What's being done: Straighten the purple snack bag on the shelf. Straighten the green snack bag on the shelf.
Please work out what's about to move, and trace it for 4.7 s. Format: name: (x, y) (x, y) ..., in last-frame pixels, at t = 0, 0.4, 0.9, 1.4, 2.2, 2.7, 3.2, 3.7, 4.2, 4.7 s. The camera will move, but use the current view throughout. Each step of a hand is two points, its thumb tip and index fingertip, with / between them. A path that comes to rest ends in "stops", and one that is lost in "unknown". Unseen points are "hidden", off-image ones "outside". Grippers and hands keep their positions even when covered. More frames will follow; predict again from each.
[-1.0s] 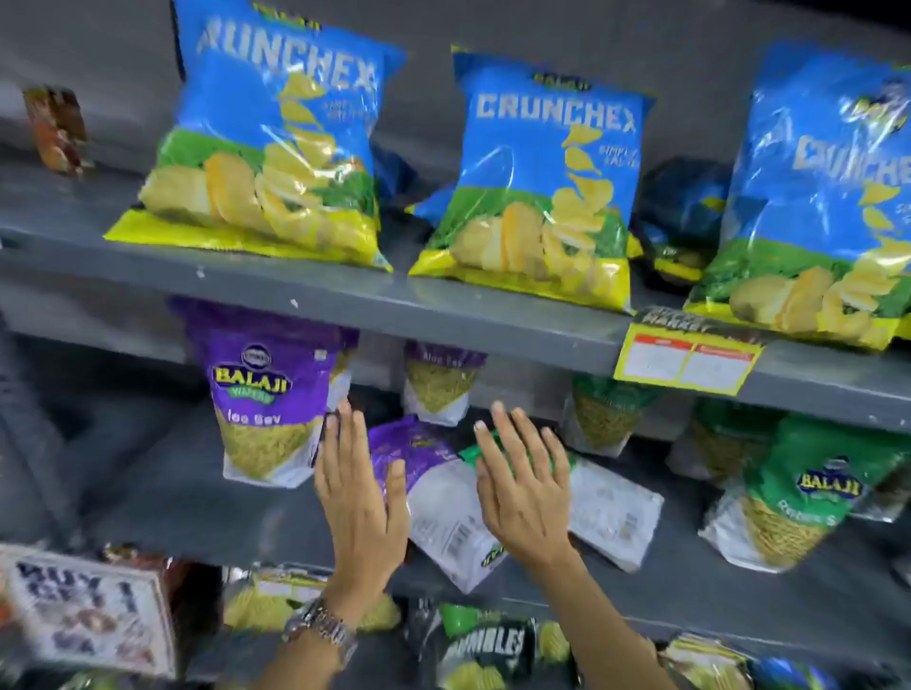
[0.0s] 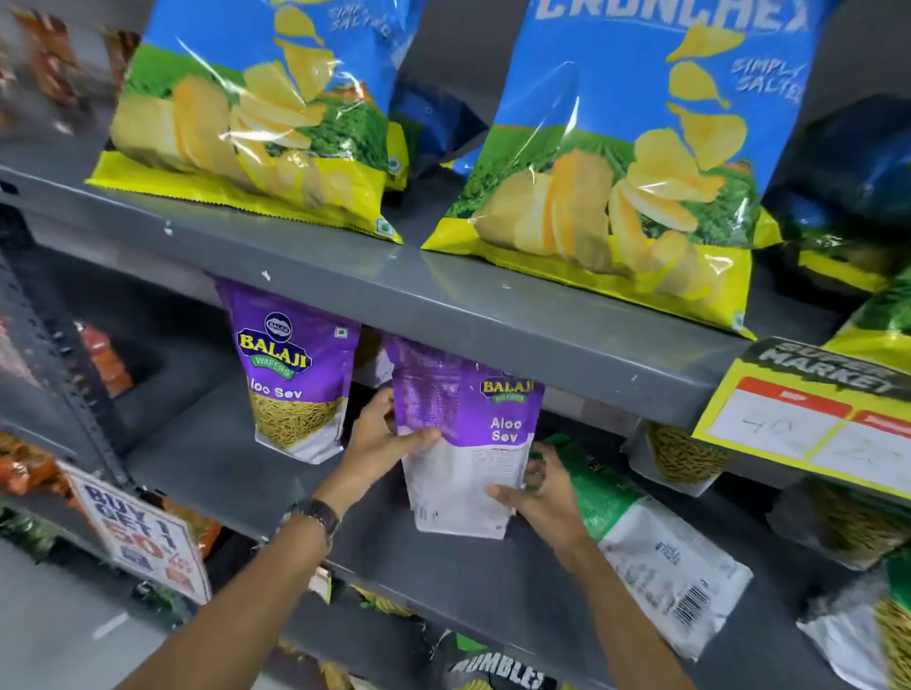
green Ratlami Sev snack bag: (648, 541) (648, 541) (648, 541) (648, 541) (648, 541) (617, 534) (698, 529) (734, 535) (793, 557) (765, 550)
left hand: (436, 440)/(421, 402) (428, 455)/(390, 409) (504, 535)/(443, 454) (438, 472)/(417, 406) (413, 464)/(386, 439) (618, 549)/(592, 548) (678, 531)/(657, 492) (692, 581)/(661, 530) (787, 667)/(715, 540) (756, 589)/(673, 487)
right hand: (487, 495)/(515, 449) (512, 440)/(536, 402) (486, 454)/(498, 422) (489, 441)/(529, 399) (517, 466)/(546, 443) (653, 518)/(654, 508) (723, 565)/(755, 537) (793, 522)/(783, 488) (806, 566)/(805, 537) (790, 568)/(825, 533)

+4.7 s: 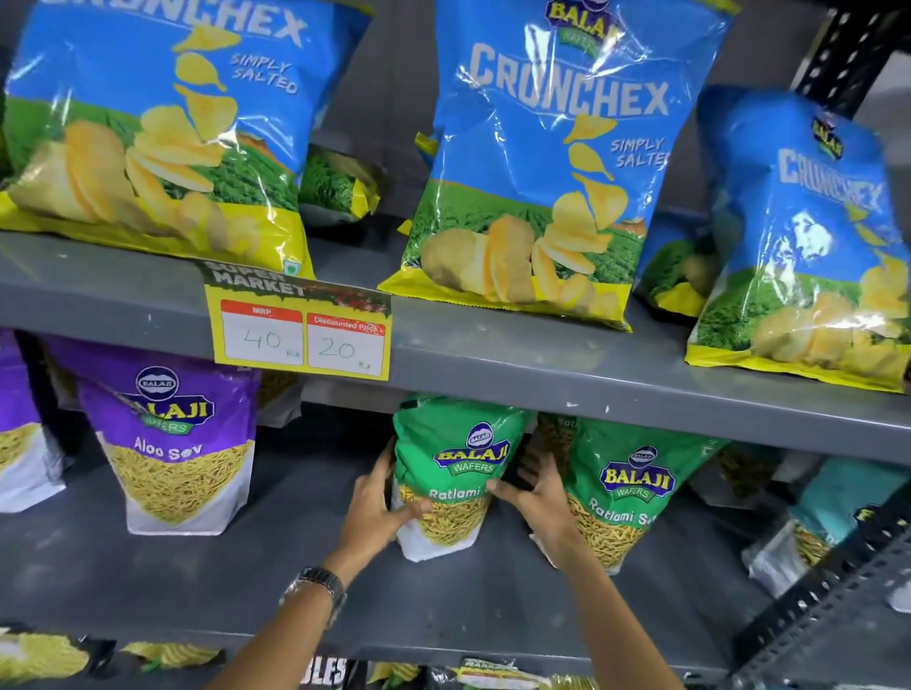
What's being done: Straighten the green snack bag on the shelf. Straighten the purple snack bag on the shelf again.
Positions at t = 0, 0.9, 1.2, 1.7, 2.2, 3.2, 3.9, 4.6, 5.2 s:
purple Aloo Sev snack bag: (171, 434) (171, 434) (171, 434) (171, 434) (171, 434) (171, 434) (181, 432) (142, 471) (144, 468)
green Ratlami Sev snack bag: (453, 474) (454, 470) (454, 470) (454, 470) (455, 464) (486, 520) (432, 537) stops
green Ratlami Sev snack bag: (626, 488) (616, 505) (631, 515) (656, 545) (671, 572) (671, 572) (671, 572) (671, 572) hidden
left hand: (442, 507)/(402, 443) (595, 500)/(557, 466) (597, 533)/(580, 491) (609, 585)/(586, 527) (438, 475)/(390, 450) (435, 561)/(411, 520) (136, 462)/(147, 440) (50, 535)/(89, 509) outside
right hand: (484, 485)/(514, 451) (665, 482)/(676, 478) (681, 505)/(668, 513) (723, 562)/(735, 556) (475, 496)/(497, 466) (487, 578)/(512, 547) (219, 457)/(245, 438) (176, 526)/(185, 524) outside/(34, 439)

